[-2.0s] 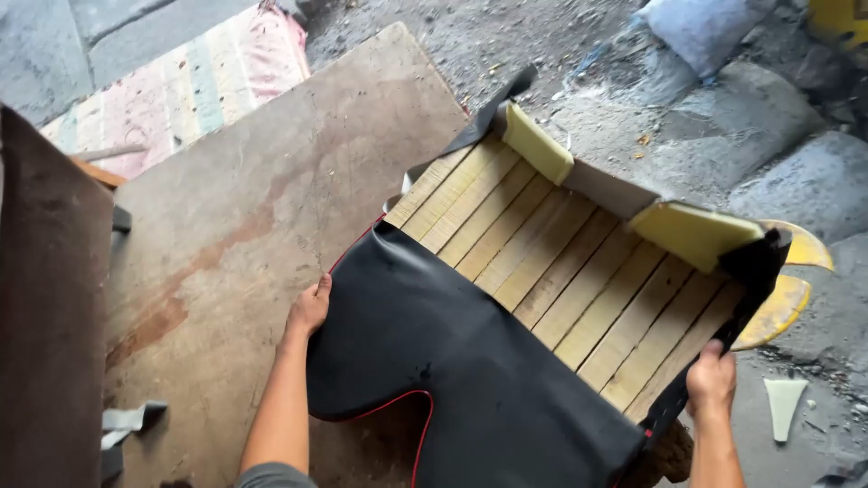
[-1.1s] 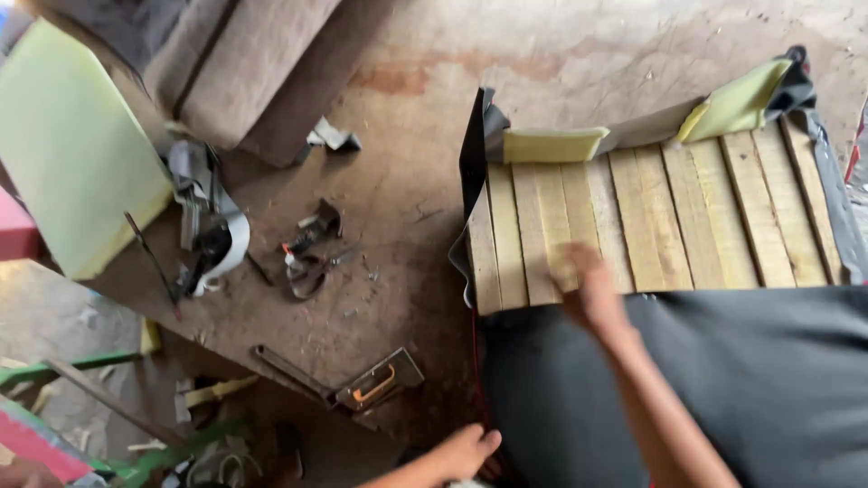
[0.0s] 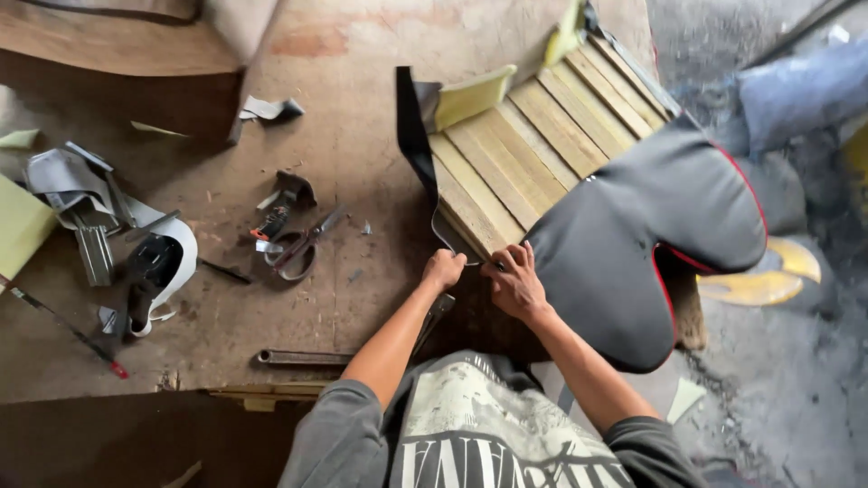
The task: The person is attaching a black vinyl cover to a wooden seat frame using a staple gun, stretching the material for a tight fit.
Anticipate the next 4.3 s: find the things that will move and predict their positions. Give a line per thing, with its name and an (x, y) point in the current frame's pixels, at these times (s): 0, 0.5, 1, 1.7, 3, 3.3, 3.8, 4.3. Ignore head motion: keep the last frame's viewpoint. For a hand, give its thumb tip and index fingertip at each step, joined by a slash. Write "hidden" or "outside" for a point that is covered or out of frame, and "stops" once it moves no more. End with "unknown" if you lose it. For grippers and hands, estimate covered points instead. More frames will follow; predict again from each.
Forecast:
wooden seat frame with black vinyl cover: (590, 190) (591, 210) (590, 212) stops
left hand: (463, 259)/(459, 263) (493, 301)/(488, 312) (463, 287)/(460, 308) (468, 320)/(465, 324) (490, 280)/(496, 295) (495, 293)/(499, 297) (497, 302)/(501, 294) (498, 293)/(502, 294)
right hand: (495, 280)/(485, 274) (502, 317)/(511, 312) (486, 268)/(498, 242) (470, 256)/(494, 232) (507, 329)/(515, 325) (499, 313)/(514, 310) (510, 309)/(523, 313) (497, 305)/(513, 303)

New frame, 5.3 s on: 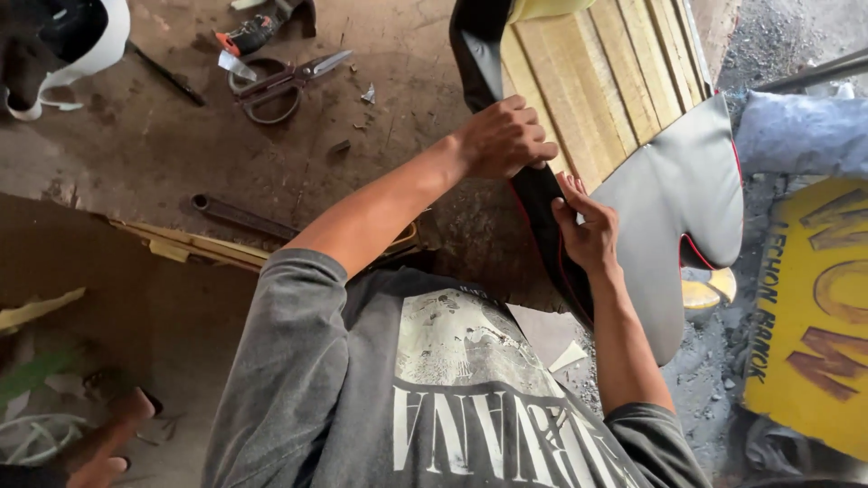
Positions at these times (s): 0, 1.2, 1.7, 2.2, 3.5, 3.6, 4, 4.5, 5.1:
wooden seat frame with black vinyl cover: (631, 156) (615, 162) (625, 162) (618, 165) (603, 169) (608, 167) (616, 166) (611, 170) (615, 179)
metal staple gun with orange handle: (400, 239) (400, 239) (424, 248) (491, 223) (492, 243) (486, 241) (430, 244) (410, 251) (410, 251)
left hand: (546, 165)/(535, 154) (485, 160)/(473, 140) (412, 250)/(402, 243) (475, 234)/(457, 234) (496, 254)/(478, 251) (490, 250)/(473, 248) (442, 258)/(417, 250) (411, 191)/(406, 181) (442, 203)/(421, 205)
right hand: (556, 199)/(557, 183) (494, 208)/(486, 192) (496, 211)/(488, 195) (503, 212)/(495, 197) (498, 216)/(488, 197) (499, 214)/(489, 195) (493, 205)/(496, 183) (454, 199)/(470, 168) (477, 247)/(485, 224)

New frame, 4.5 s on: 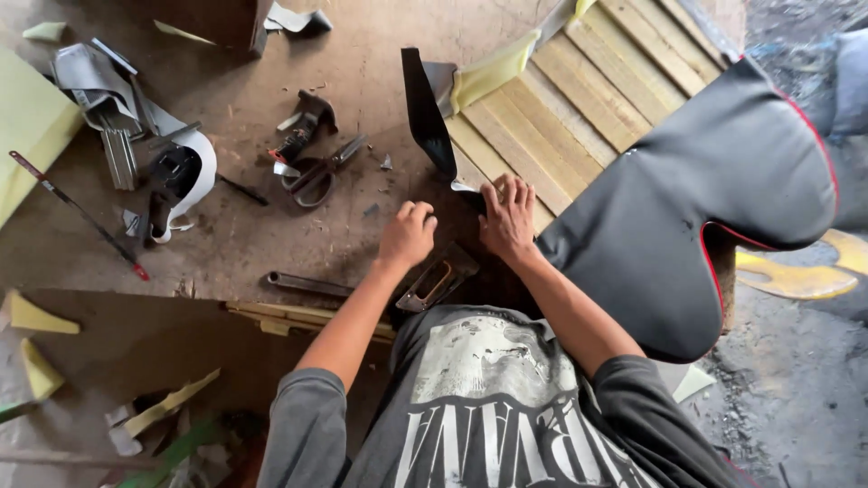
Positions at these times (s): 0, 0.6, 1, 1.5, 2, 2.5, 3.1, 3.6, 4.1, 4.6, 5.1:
wooden seat frame with black vinyl cover: (627, 156) (636, 164) (639, 158) (634, 154) (622, 165) (624, 159) (608, 155) (633, 152) (645, 157) (632, 166) (635, 167)
metal staple gun with orange handle: (435, 282) (435, 282) (435, 282) (435, 282) (435, 282) (435, 282) (435, 282) (449, 275) (463, 261) (470, 238) (485, 248)
left hand: (435, 222)/(430, 214) (469, 227)/(455, 235) (462, 234)/(456, 249) (480, 211)/(486, 228) (490, 199)/(489, 220) (499, 178)/(492, 170) (486, 164)/(479, 158) (479, 300)/(456, 282) (476, 277)/(459, 266) (483, 251)/(463, 246) (500, 255)/(475, 258)
right hand: (479, 221)/(486, 189) (511, 262)/(512, 237) (475, 207)/(492, 172) (496, 191)/(500, 179) (490, 229)/(502, 223) (511, 199)/(535, 207) (487, 197)/(509, 205) (479, 204)/(501, 204) (483, 203)/(499, 205) (481, 209)/(499, 211) (484, 209)/(504, 212)

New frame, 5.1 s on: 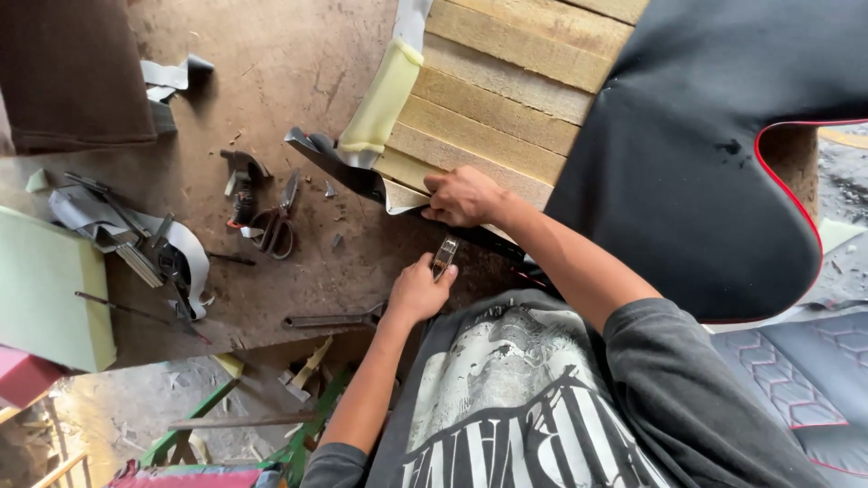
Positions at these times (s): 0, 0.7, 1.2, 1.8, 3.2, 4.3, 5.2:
wooden seat frame with black vinyl cover: (604, 92) (606, 94) (597, 92) (589, 131) (599, 120) (585, 126) (595, 111)
metal staple gun with orange handle: (442, 259) (463, 256) (474, 266) (365, 282) (334, 319) stops
left hand: (454, 270)/(439, 269) (479, 262)/(462, 274) (485, 272)/(469, 282) (391, 288)/(372, 282) (398, 232)/(401, 227) (393, 238)/(396, 241) (401, 242)/(407, 239)
right hand: (426, 221)/(452, 210) (424, 223)/(449, 210) (421, 223)/(444, 211) (451, 244)/(476, 237) (406, 243)/(406, 228) (407, 248)/(410, 239) (400, 251)/(401, 246)

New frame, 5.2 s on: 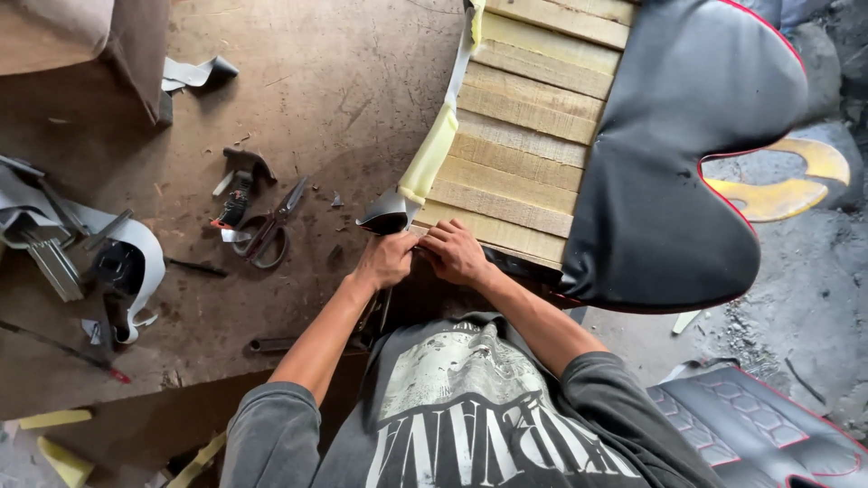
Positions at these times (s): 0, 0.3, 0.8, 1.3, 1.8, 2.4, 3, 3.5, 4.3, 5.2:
large scissors with dark handles: (271, 228) (271, 228) (271, 228) (271, 248) (396, 300) (409, 297) (408, 295) (392, 302) (407, 299) (380, 270)
left hand: (409, 253)/(414, 251) (407, 260)/(410, 260) (307, 205)/(299, 193) (295, 223)/(285, 218) (411, 269)/(409, 284) (414, 262)/(416, 278) (416, 250)/(413, 264) (409, 271)/(402, 276) (411, 264)/(413, 274) (407, 246)/(407, 257)
right hand: (420, 251)/(422, 247) (419, 261)/(424, 256) (418, 248)/(425, 243) (416, 247)/(421, 236) (419, 240)/(422, 234) (422, 240)/(423, 233) (426, 229)/(422, 226) (418, 254)/(423, 237) (422, 241)/(425, 235) (423, 231)/(427, 227)

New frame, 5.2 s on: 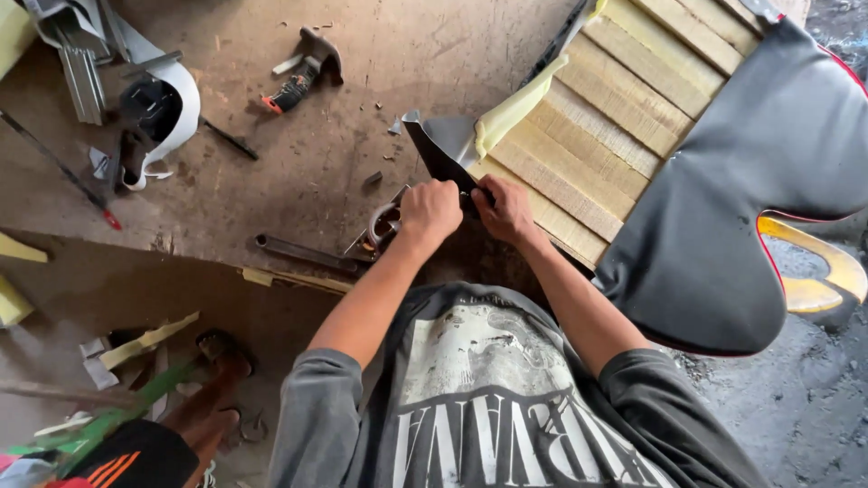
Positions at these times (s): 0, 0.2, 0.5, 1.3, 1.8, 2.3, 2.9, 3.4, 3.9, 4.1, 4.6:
large scissors with dark handles: (414, 214) (420, 226) (380, 212) (370, 212) (403, 204) (424, 205) (416, 246) (424, 237) (451, 217) (417, 170) (341, 195)
left hand: (450, 201)/(445, 211) (448, 207)/(445, 218) (397, 192)/(390, 180) (382, 234)/(355, 225) (370, 209)/(384, 192) (405, 223)/(411, 214) (401, 272)/(395, 256) (405, 265)/(404, 247) (433, 235)/(432, 229) (422, 201)/(404, 166) (455, 210)/(483, 176)
right hand: (471, 191)/(477, 189) (471, 189)/(478, 186) (468, 193)/(479, 180) (463, 198)/(467, 196) (481, 197)/(487, 187) (495, 202)/(503, 191) (478, 202)/(484, 188) (480, 203)/(476, 189) (483, 203)/(497, 179) (470, 217)/(488, 201) (463, 223)/(481, 208)

